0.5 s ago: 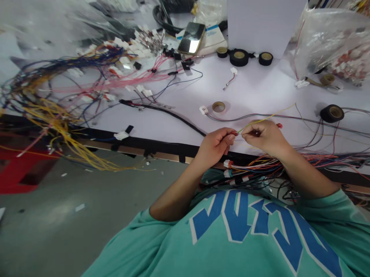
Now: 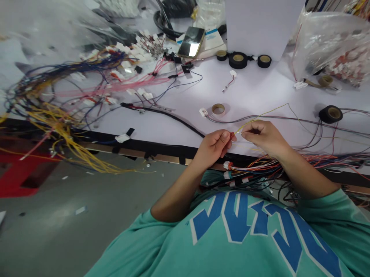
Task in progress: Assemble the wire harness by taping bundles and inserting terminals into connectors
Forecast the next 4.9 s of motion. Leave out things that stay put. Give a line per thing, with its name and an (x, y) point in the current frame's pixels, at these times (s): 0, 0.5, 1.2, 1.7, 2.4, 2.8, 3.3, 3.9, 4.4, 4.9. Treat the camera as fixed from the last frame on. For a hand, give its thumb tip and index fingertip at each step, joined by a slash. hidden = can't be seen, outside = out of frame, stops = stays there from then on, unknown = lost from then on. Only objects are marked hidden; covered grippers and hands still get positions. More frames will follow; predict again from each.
yellow wires with red connectors: (247, 125) (249, 129) (251, 134) (250, 132) (251, 132) (255, 130) (254, 148) (250, 153) (249, 152) (249, 159)
left hand: (233, 131)/(234, 142) (236, 135)/(234, 146) (237, 143)/(236, 147) (237, 142)/(236, 145) (238, 141)/(237, 145) (235, 142)/(236, 146) (237, 140)/(236, 139) (239, 135)/(232, 136) (234, 141)/(231, 136) (231, 145)/(232, 140)
right hand: (242, 134)/(242, 138) (244, 139)/(244, 143) (244, 142)/(240, 147) (244, 141)/(239, 145) (243, 142)/(239, 144) (263, 115)/(263, 110) (248, 121)/(244, 116) (239, 134)/(227, 121) (253, 151)/(245, 152) (240, 126)/(240, 133)

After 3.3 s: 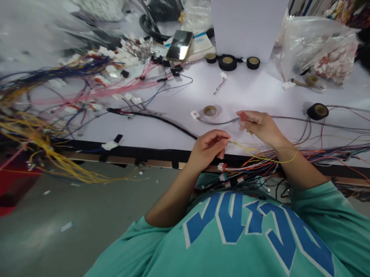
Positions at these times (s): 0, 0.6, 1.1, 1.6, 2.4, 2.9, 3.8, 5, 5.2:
yellow wires with red connectors: (246, 148) (242, 153) (241, 152) (242, 159) (243, 146) (243, 141) (244, 142) (241, 153) (242, 153)
left hand: (228, 141)/(227, 140) (230, 136)/(224, 137) (224, 141)/(221, 137) (222, 146)/(223, 141) (225, 130)/(222, 128) (225, 122)/(221, 126) (228, 122)/(222, 128) (231, 130)/(226, 132) (232, 131)/(226, 133)
right hand: (239, 121)/(235, 117) (231, 135)/(218, 123) (246, 150)/(238, 152) (231, 126)/(232, 133) (243, 149)/(237, 153) (248, 149)/(246, 152) (245, 131)/(242, 134) (232, 130)/(240, 138) (232, 131)/(239, 139)

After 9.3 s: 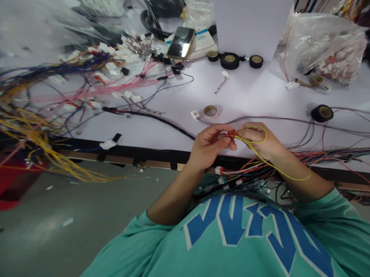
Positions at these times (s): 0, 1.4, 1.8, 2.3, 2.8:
yellow wires with red connectors: (252, 144) (253, 144) (250, 147) (247, 152) (241, 149)
left hand: (234, 140)/(233, 131) (235, 144)/(231, 138) (232, 139)/(227, 131) (232, 147)/(232, 141) (231, 153)/(231, 145)
right hand: (238, 135)/(239, 139) (237, 135)/(240, 140) (258, 145)/(250, 134) (241, 158)/(240, 130) (225, 149)/(236, 157)

